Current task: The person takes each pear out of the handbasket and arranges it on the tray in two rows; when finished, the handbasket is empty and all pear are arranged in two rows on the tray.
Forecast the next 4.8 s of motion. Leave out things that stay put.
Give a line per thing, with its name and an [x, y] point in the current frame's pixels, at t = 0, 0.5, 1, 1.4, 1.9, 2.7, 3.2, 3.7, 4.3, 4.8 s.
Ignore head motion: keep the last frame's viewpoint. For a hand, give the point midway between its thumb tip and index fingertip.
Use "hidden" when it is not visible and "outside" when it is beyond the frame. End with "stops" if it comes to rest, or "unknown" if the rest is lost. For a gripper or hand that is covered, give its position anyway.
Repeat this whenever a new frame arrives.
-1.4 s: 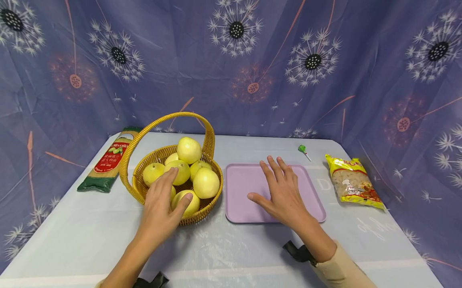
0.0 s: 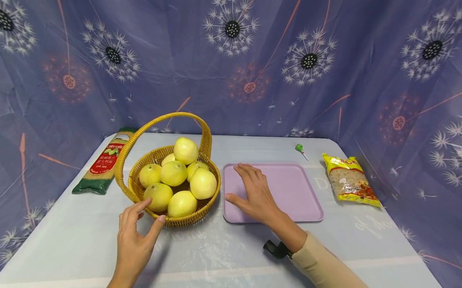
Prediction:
left hand: [155, 210] [160, 217] [163, 219] stops
right hand: [229, 182] [222, 181] [214, 182] [209, 184] [204, 186] [202, 184] stops

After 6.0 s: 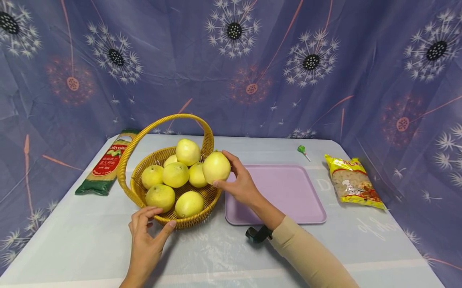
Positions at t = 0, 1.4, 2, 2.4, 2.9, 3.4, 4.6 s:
yellow pear: [217, 168] [235, 158] [237, 158] [236, 159] [238, 161] [236, 164] [237, 168]
right hand: [218, 167] [237, 158] [240, 158] [239, 158] [240, 161] [239, 164] [242, 168]

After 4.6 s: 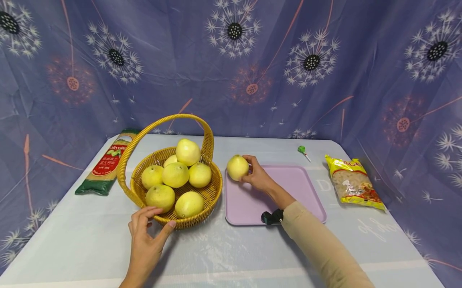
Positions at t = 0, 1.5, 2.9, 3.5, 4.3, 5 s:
right hand: [242, 169] [240, 171] [240, 163] [232, 161] [207, 160] [192, 158]

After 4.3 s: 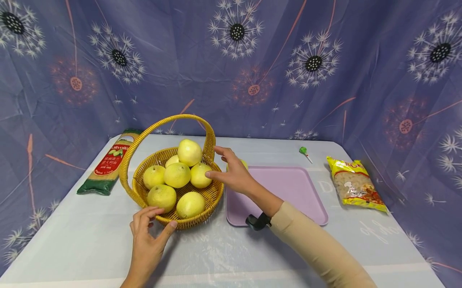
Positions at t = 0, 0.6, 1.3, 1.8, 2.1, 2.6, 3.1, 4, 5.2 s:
right hand: [209, 160] [194, 158] [186, 145] [183, 144] [182, 143] [182, 144] [183, 146] stops

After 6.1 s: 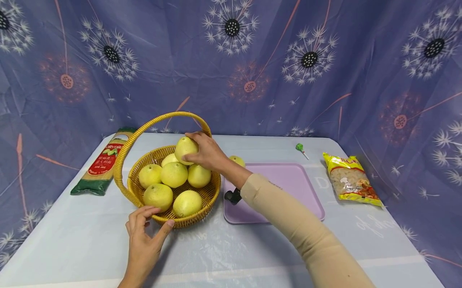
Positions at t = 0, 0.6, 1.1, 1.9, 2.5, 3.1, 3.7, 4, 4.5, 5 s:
yellow pear: [187, 150] [188, 152] [188, 153] [210, 147] [232, 149] [251, 154] [257, 160] [256, 162] [257, 165] [257, 166]
right hand: [182, 145] [182, 147] [183, 148] [209, 141] [233, 142] [252, 149] [258, 155] [258, 158] [258, 161] [258, 162]

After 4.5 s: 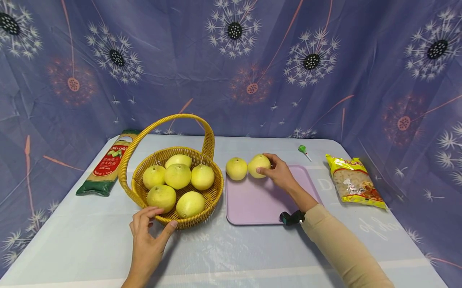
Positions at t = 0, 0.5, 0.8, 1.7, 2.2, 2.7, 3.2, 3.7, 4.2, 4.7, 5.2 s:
right hand: [260, 162] [260, 163] [260, 164] [261, 165] [262, 165] [262, 164] [261, 160] [256, 154] [238, 152] [217, 158] [200, 176]

